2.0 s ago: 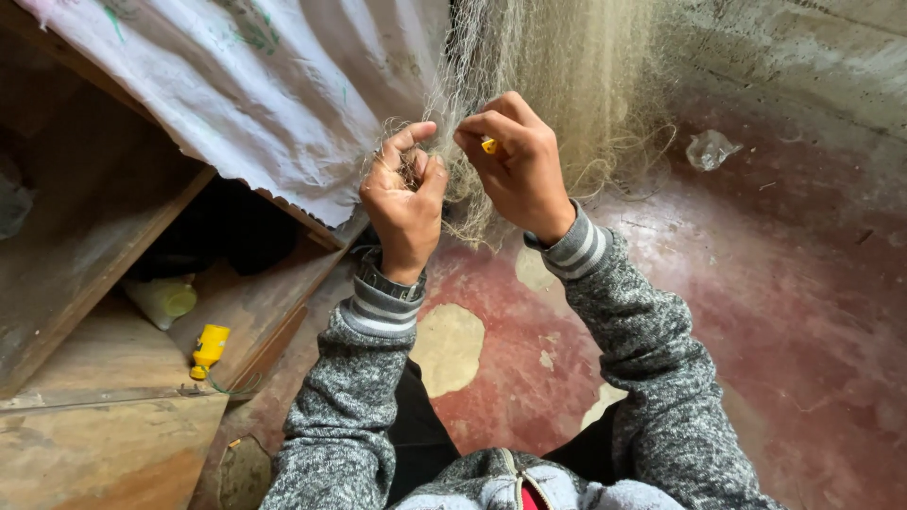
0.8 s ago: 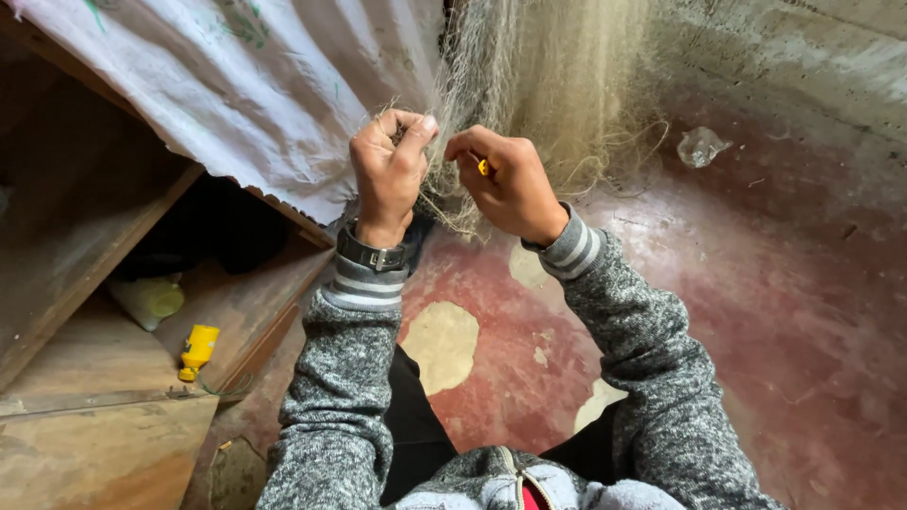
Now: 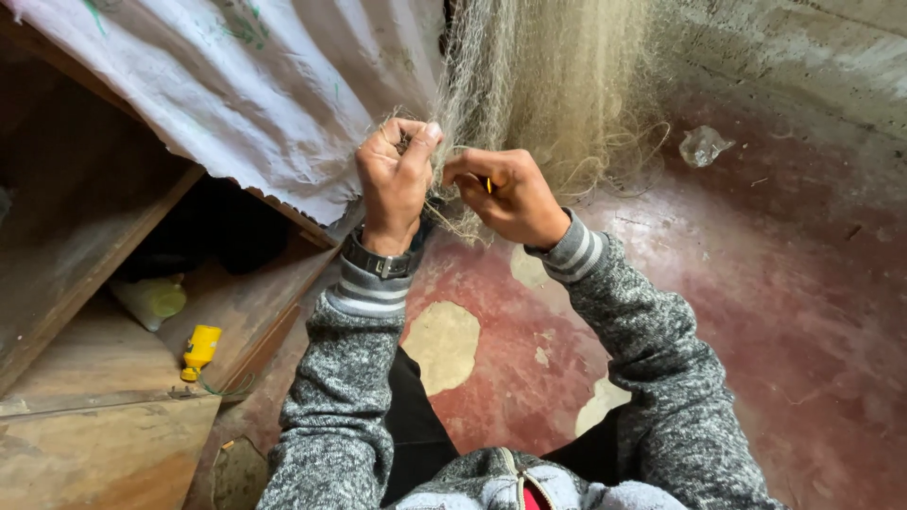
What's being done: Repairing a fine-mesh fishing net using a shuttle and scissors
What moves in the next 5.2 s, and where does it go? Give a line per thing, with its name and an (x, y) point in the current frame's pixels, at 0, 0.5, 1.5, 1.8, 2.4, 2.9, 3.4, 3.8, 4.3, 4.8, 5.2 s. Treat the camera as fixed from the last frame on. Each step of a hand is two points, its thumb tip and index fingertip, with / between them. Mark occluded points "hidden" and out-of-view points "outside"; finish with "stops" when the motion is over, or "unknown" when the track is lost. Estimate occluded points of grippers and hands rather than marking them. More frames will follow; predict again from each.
orange-yellow netting shuttle: (489, 184) (511, 149) (559, 163) (547, 161) (516, 151) (480, 158) (476, 155) (467, 158) (449, 147) (416, 79) (469, 79)
pale fine-mesh fishing net: (531, 96) (535, 94) (553, 106) (528, 91) (488, 74) (481, 86) (498, 89) (496, 87) (493, 82) (457, 126) (465, 94)
left hand: (433, 128)/(437, 133) (412, 124)/(425, 127) (469, 153)/(462, 152) (450, 148)/(460, 152) (417, 145)/(426, 153) (403, 154)/(414, 161) (411, 163)/(419, 170) (420, 167)/(429, 174) (431, 167)/(441, 175) (433, 157)/(438, 154) (399, 149)/(410, 153)
right hand: (459, 179)/(441, 181) (467, 143)/(461, 137) (519, 153)/(519, 139) (507, 151)/(511, 128) (482, 136)/(489, 101) (486, 158)/(475, 148) (489, 162)/(474, 138) (479, 162)/(466, 135) (449, 149)/(440, 146) (413, 78)/(415, 81) (463, 84)/(466, 84)

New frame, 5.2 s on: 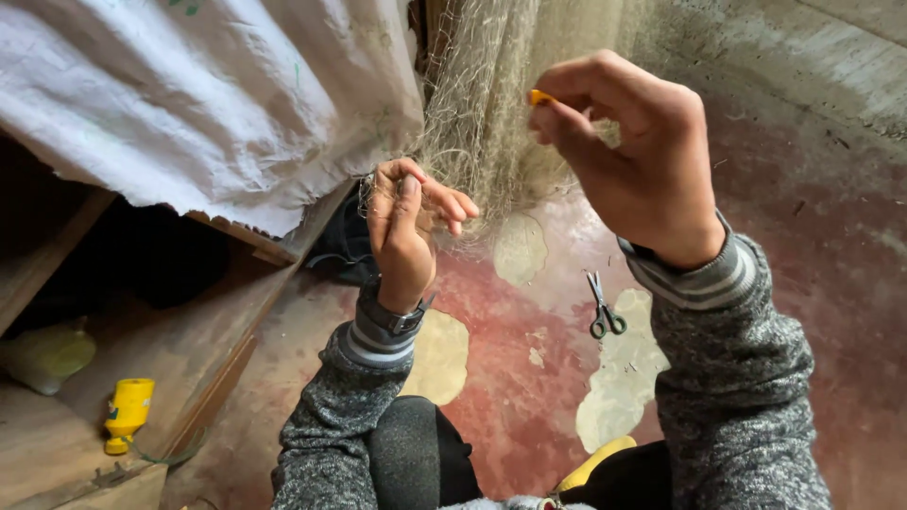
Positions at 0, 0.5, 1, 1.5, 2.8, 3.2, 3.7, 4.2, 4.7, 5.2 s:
orange-yellow netting shuttle: (543, 99) (480, 106) (504, 98) (449, 116) (461, 135) (455, 140) (435, 149) (400, 166) (421, 181) (412, 162)
pale fine-mesh fishing net: (496, 106) (461, 135) (464, 111) (452, 152) (441, 110) (436, 105) (426, 103) (473, 57) (496, 56) (529, 35)
left hand: (409, 178)/(422, 182) (426, 185)/(434, 179) (413, 197)/(415, 189) (423, 197)/(419, 194) (404, 198)/(409, 192) (395, 203)/(390, 212) (382, 197)/(373, 204) (395, 198)/(392, 196) (395, 195)/(385, 192) (393, 183)/(387, 170)
right hand: (532, 106)/(539, 106) (485, 114)/(477, 109) (498, 106)/(502, 108) (449, 120)/(446, 116) (462, 141)/(462, 149) (456, 147)/(460, 149) (439, 154)/(438, 157) (397, 176)/(395, 165) (364, 169)/(361, 166) (368, 152)/(359, 158)

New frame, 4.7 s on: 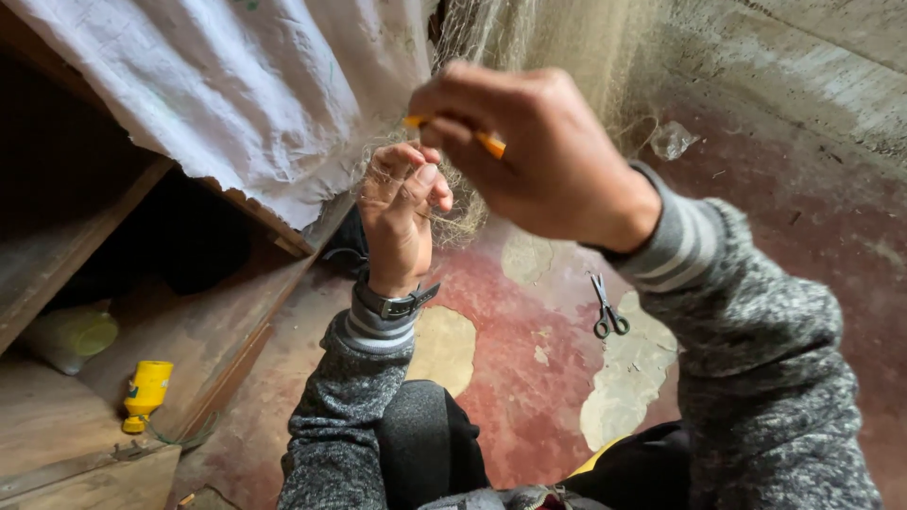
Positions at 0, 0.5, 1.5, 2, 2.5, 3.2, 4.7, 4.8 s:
orange-yellow netting shuttle: (468, 135) (463, 115) (445, 135) (463, 127) (478, 119) (493, 108) (499, 131) (503, 128)
pale fine-mesh fishing net: (524, 45) (555, 28) (558, 33) (592, 37) (607, 36) (494, 190) (578, 90) (578, 88)
left hand: (428, 170)/(418, 168) (425, 160)/(420, 148) (426, 169)/(405, 143) (429, 161)/(427, 141) (440, 149)/(438, 148) (451, 163)/(454, 158) (440, 150)/(443, 155) (446, 151)/(448, 151)
right hand: (422, 120)/(416, 121) (428, 104)/(417, 111) (403, 128)/(388, 141) (414, 122)/(409, 130) (429, 109)/(425, 126) (461, 96)/(445, 108) (490, 128)/(501, 121) (496, 126)/(502, 111)

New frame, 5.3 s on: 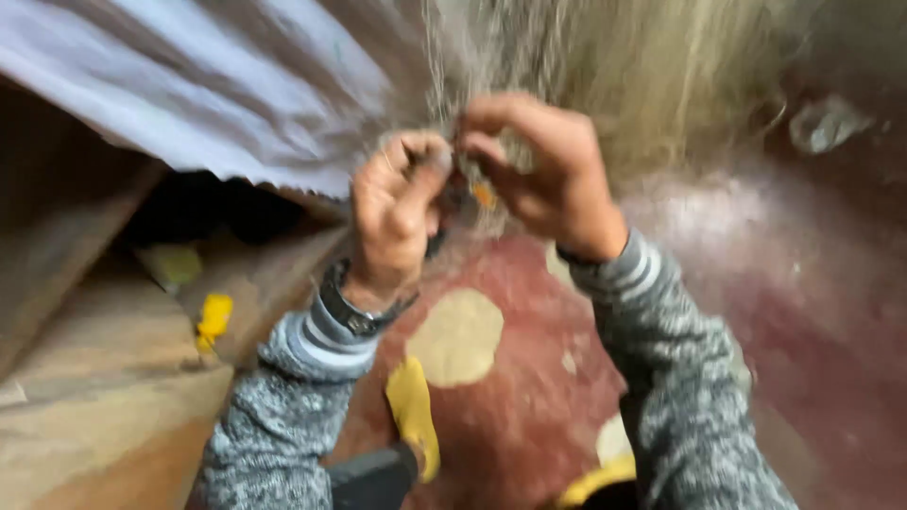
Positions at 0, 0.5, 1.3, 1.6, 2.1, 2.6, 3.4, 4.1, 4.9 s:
orange-yellow netting shuttle: (482, 193) (503, 181) (639, 97) (637, 113) (669, 107) (651, 135) (620, 155) (580, 184) (559, 195)
pale fine-mesh fishing net: (588, 78) (631, 60) (599, 61) (591, 65) (592, 47) (605, 44) (604, 43) (599, 57) (602, 58)
left hand: (443, 150)/(447, 158) (457, 114)/(463, 122) (439, 175)/(443, 185) (434, 172)/(437, 173) (417, 172)/(423, 175) (418, 193)/(422, 208) (429, 208)/(451, 205) (456, 203)/(403, 219) (443, 210)/(393, 235)
right hand: (465, 141)/(466, 131) (488, 201)/(493, 183) (627, 117)/(629, 89) (633, 127)/(628, 119) (671, 116)/(656, 102) (664, 137)/(639, 137) (624, 164)/(610, 158) (584, 196)/(565, 189) (558, 214)/(548, 197)

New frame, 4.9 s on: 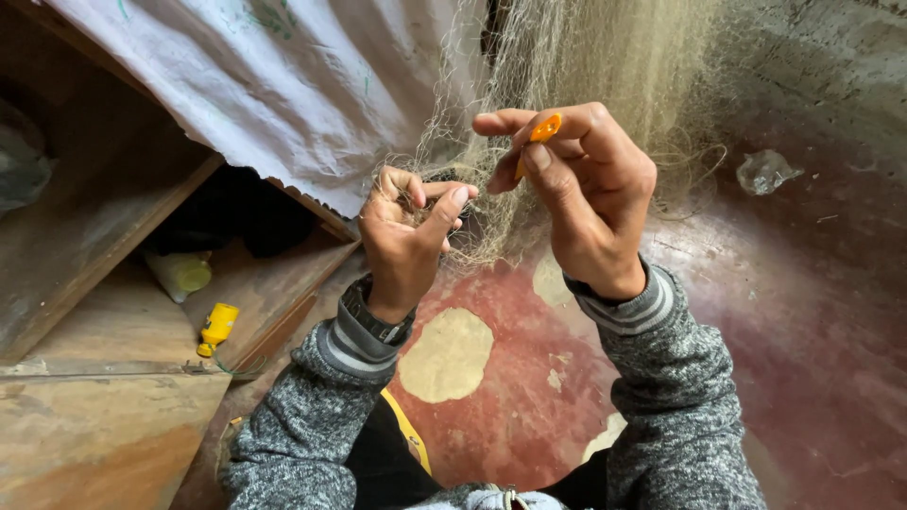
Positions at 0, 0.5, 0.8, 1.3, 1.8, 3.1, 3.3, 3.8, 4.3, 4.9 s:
orange-yellow netting shuttle: (537, 139) (529, 126) (534, 112) (546, 99) (451, 162) (455, 158) (503, 154) (512, 180) (498, 161) (516, 137)
pale fine-mesh fishing net: (567, 82) (574, 81) (570, 68) (522, 93) (563, 96) (551, 93) (554, 85) (552, 88) (547, 100) (543, 88)
left hand: (456, 185)/(418, 204) (453, 184)/(456, 184) (426, 173)/(422, 175) (417, 171)/(416, 171) (419, 173)/(420, 169) (418, 168)/(419, 163) (414, 164)/(417, 166) (385, 160)/(403, 172) (370, 159)/(391, 173) (358, 164)/(381, 196)
right hand: (536, 147)/(531, 144) (523, 142)/(514, 139) (532, 120)/(518, 121) (554, 116)/(535, 120) (466, 157)/(450, 159) (463, 162)/(455, 156) (528, 148)/(518, 138) (513, 159)/(505, 162) (474, 167)/(464, 168) (485, 132)/(469, 128)

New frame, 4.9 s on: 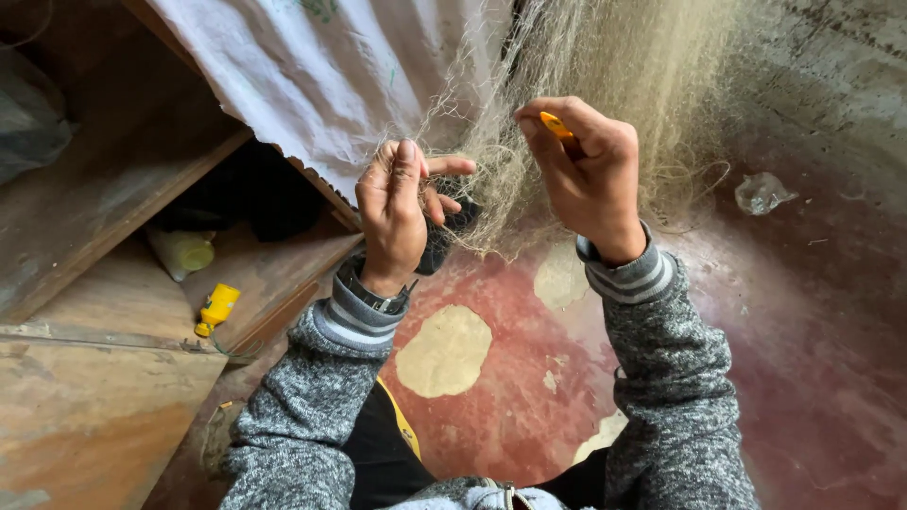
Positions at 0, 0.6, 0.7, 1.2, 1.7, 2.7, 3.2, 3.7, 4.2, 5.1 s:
orange-yellow netting shuttle: (557, 127) (560, 85) (561, 90) (572, 125) (552, 238) (507, 276) (600, 186) (539, 145) (505, 158) (512, 156)
pale fine-mesh fishing net: (588, 82) (524, 117) (523, 116) (574, 82) (584, 108) (590, 110) (609, 110) (606, 94) (585, 95) (582, 94)
left hand: (401, 143)/(419, 176) (433, 154)/(429, 157) (436, 163)/(434, 148) (442, 167)/(443, 147) (445, 170)/(444, 150) (449, 179)/(450, 161) (469, 184)/(473, 171) (404, 160)/(421, 161) (390, 159)/(395, 172) (386, 156)/(401, 166)
right hand: (527, 120)/(513, 116) (535, 70)/(527, 73) (534, 75)/(527, 76) (553, 117)/(542, 115) (537, 226)/(522, 231) (505, 270)/(490, 282) (559, 195)/(535, 186) (508, 149)/(494, 123) (475, 171)/(478, 175) (480, 168)/(486, 173)

